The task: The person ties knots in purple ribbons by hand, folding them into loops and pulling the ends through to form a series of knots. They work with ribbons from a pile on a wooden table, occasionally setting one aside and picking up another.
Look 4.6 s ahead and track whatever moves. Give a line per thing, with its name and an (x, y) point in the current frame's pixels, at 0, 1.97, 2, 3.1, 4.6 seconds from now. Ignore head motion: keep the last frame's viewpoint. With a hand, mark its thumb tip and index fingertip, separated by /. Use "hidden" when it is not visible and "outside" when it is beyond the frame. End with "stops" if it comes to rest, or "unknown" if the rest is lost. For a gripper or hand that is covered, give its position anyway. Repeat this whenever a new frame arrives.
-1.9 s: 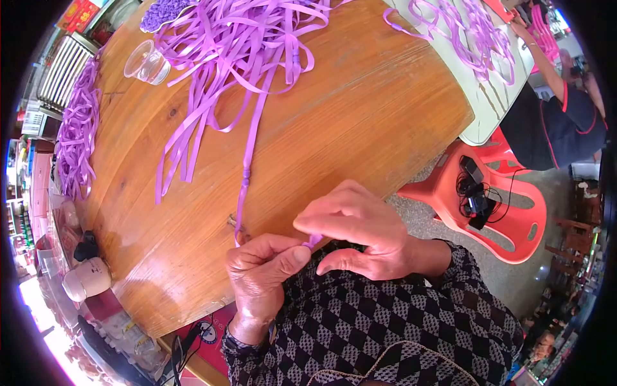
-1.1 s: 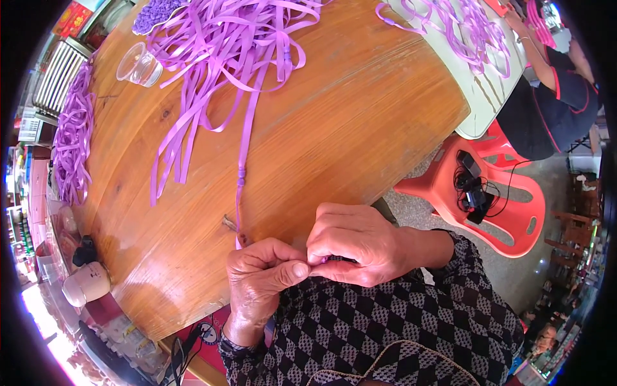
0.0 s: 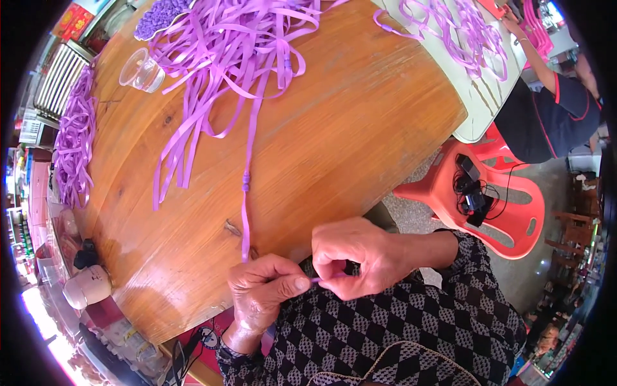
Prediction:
purple ribbon with beads: (246, 181) (180, 262) (180, 263) (207, 279) (208, 297)
left hand: (305, 275)/(296, 275) (295, 256)/(283, 226) (288, 257)/(288, 236) (289, 242)/(275, 224) (282, 255)/(274, 247)
right hand: (323, 280)/(334, 274) (318, 218)/(321, 207) (322, 210)/(325, 197) (296, 240)/(287, 234) (292, 242)/(280, 244)

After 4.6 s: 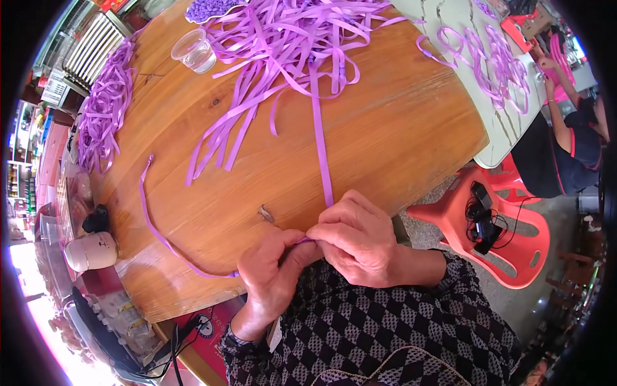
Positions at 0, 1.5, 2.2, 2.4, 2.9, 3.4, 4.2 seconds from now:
purple ribbon with beads: (229, 275) (212, 281) (212, 267) (211, 270) (215, 273) (215, 276) (219, 281)
left hand: (310, 244)/(303, 236) (306, 259)/(301, 257) (292, 253)/(310, 265) (299, 245)/(311, 252) (318, 258)/(302, 233) (308, 261)/(298, 237) (316, 252)/(313, 238)
right hand: (323, 232)/(315, 231) (312, 248)/(312, 236) (319, 235)/(317, 227) (320, 264)/(322, 241) (325, 258)/(326, 250) (323, 247)/(331, 246) (329, 242)/(333, 236)

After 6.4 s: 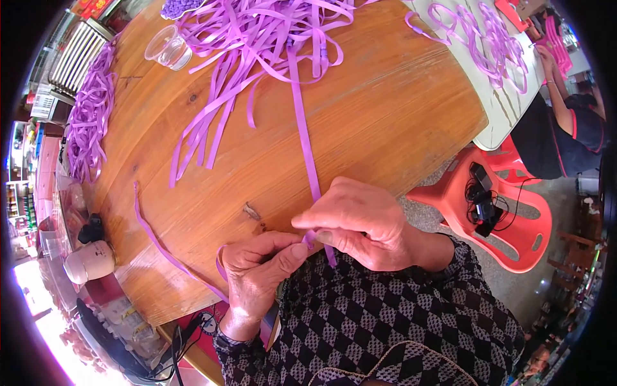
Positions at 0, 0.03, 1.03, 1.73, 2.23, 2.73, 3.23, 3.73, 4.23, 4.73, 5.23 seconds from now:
purple ribbon with beads: (212, 289) (212, 288) (217, 290) (217, 290) (218, 291) (225, 296) stops
right hand: (316, 237)/(313, 227) (315, 238)/(311, 228) (314, 250)/(320, 240) (312, 263)/(304, 239) (316, 251)/(314, 228) (328, 234)/(324, 233) (326, 229)/(326, 230) (323, 234)/(321, 229) (326, 226)/(324, 231) (326, 236)/(323, 233) (323, 238)/(322, 236)

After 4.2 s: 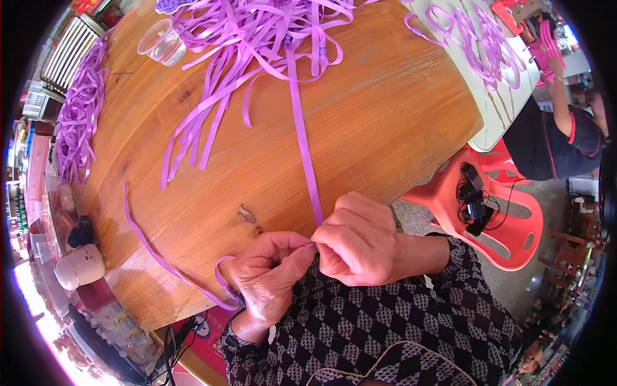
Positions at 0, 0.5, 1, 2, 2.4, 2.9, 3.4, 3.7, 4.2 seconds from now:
purple ribbon with beads: (224, 305) (224, 304) (222, 307) (208, 319) (212, 318) (214, 316) stops
left hand: (306, 250)/(301, 240) (309, 248)/(304, 242) (296, 246)/(293, 241) (276, 252)/(270, 238) (272, 254)/(270, 244) (266, 248)/(270, 242) (272, 253)/(270, 244) (279, 251)/(278, 246) (283, 250)/(281, 241)
right hand: (324, 229)/(323, 234) (324, 239)/(321, 236) (322, 241)/(321, 239) (286, 257)/(288, 253) (286, 249)/(287, 248) (284, 242)/(283, 239) (303, 234)/(296, 239) (302, 235)/(296, 242) (306, 232)/(300, 236)

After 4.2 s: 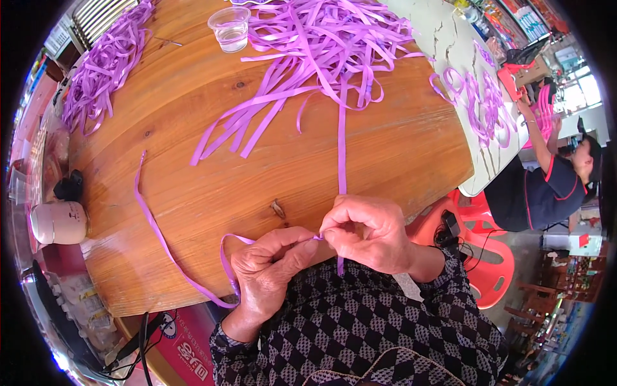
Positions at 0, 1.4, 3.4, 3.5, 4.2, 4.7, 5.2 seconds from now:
purple ribbon with beads: (227, 305) (218, 306) (233, 284) (234, 282) (242, 263) (275, 255) (207, 251)
left hand: (311, 246)/(310, 237) (324, 271)/(321, 267) (173, 200)/(173, 187) (169, 205)/(171, 191) (214, 252)/(194, 218) (277, 262)/(267, 244) (289, 274)/(265, 208)
right hand: (333, 233)/(329, 235) (341, 269)/(351, 263) (366, 172)/(366, 166) (372, 164)/(373, 150) (269, 234)/(271, 232) (277, 243)/(274, 239) (287, 277)/(279, 264)

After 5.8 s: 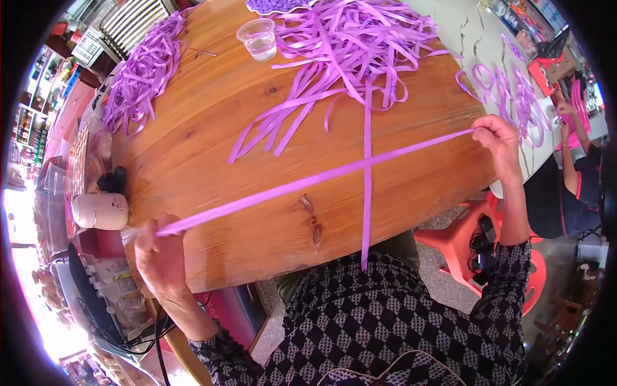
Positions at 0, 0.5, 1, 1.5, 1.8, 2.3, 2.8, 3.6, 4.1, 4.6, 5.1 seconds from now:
purple ribbon with beads: (323, 177) (320, 170) (328, 188) (327, 189) (330, 187) (337, 186) (342, 183) (339, 184) (338, 184) (344, 180) (342, 180)
left hand: (141, 235)/(154, 251) (120, 232)/(121, 236) (278, 230)/(269, 199) (317, 233)/(311, 221) (328, 240)/(322, 228) (338, 242)/(336, 238) (338, 250)/(337, 242) (338, 259)/(335, 251) (338, 244)/(333, 234) (332, 237)/(323, 227) (328, 236)/(320, 229)
right hand: (478, 131)/(475, 126) (494, 125)/(488, 119) (410, 176)/(409, 157) (331, 230)/(325, 209) (335, 239)/(335, 221) (339, 247)/(343, 231) (343, 256)/(347, 235) (347, 252)/(347, 235) (339, 259)/(337, 212) (343, 248)/(348, 231) (343, 247)/(347, 231)

